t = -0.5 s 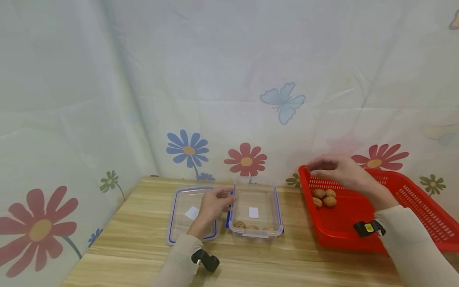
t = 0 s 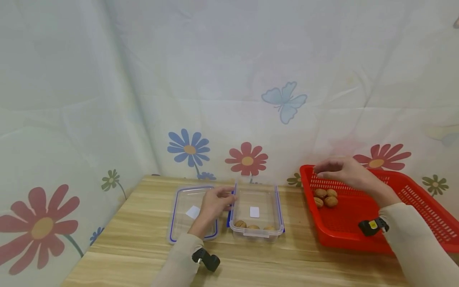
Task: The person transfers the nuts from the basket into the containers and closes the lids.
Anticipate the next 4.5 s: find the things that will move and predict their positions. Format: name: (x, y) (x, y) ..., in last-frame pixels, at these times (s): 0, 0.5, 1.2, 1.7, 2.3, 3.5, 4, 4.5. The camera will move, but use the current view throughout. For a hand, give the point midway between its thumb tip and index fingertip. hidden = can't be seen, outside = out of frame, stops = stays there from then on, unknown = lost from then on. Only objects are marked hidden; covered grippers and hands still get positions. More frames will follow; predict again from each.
walnut: (331, 201) (331, 201) (331, 201) (331, 201) (332, 202) (328, 197) (321, 183) (312, 177)
right hand: (309, 173) (313, 176) (316, 186) (316, 192) (319, 194) (318, 195) (312, 182) (305, 175)

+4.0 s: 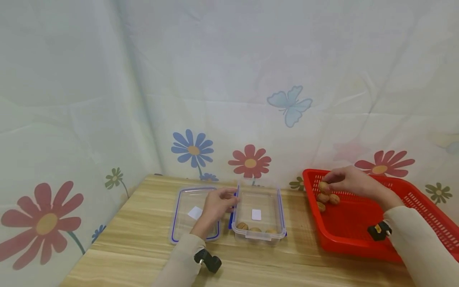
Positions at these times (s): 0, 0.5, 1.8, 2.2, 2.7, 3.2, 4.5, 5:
walnut: (325, 187) (316, 180) (283, 180) (276, 182) (263, 190) (255, 198) (244, 218) (244, 220)
right hand: (315, 186) (309, 179) (279, 178) (271, 180) (259, 188) (250, 195) (238, 214) (239, 215)

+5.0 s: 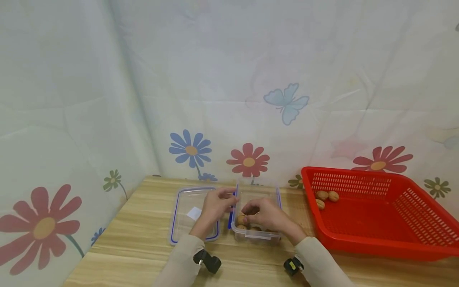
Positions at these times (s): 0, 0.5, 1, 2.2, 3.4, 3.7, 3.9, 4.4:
right hand: (238, 215) (241, 210) (245, 201) (288, 172) (311, 174) (314, 176) (316, 178) (320, 183)

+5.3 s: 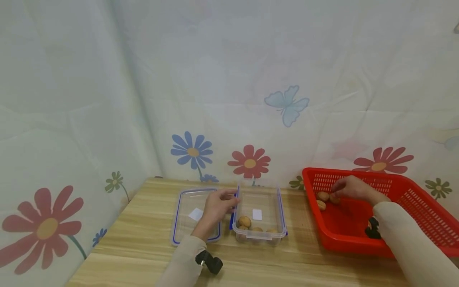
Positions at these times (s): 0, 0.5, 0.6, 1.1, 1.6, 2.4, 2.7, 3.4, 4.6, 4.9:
walnut: (335, 199) (334, 200) (334, 200) (334, 200) (332, 192) (320, 173) (313, 170) (298, 173) (266, 198) (262, 205)
right hand: (325, 193) (324, 196) (324, 196) (324, 196) (325, 189) (313, 171) (307, 168) (293, 171) (262, 195) (258, 201)

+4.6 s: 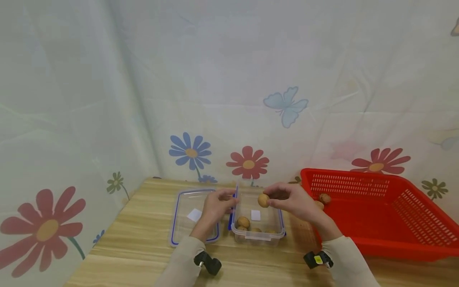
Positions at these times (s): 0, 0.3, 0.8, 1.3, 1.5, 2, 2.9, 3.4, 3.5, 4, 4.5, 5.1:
walnut: (264, 200) (260, 207) (257, 215) (256, 218) (255, 219) (256, 222) stops
right hand: (260, 197) (256, 202) (252, 211) (251, 215) (251, 215) (251, 217) (249, 217) (251, 210) (252, 207) (273, 190) (296, 180) (310, 176)

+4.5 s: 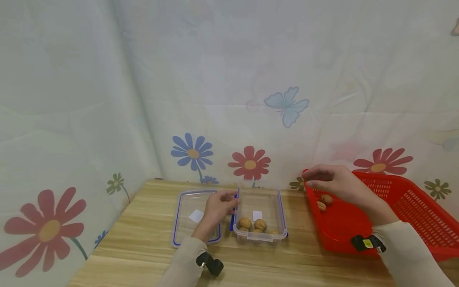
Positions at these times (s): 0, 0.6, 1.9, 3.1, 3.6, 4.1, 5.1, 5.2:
right hand: (298, 181) (312, 177) (317, 184) (319, 191) (320, 192) (318, 196) stops

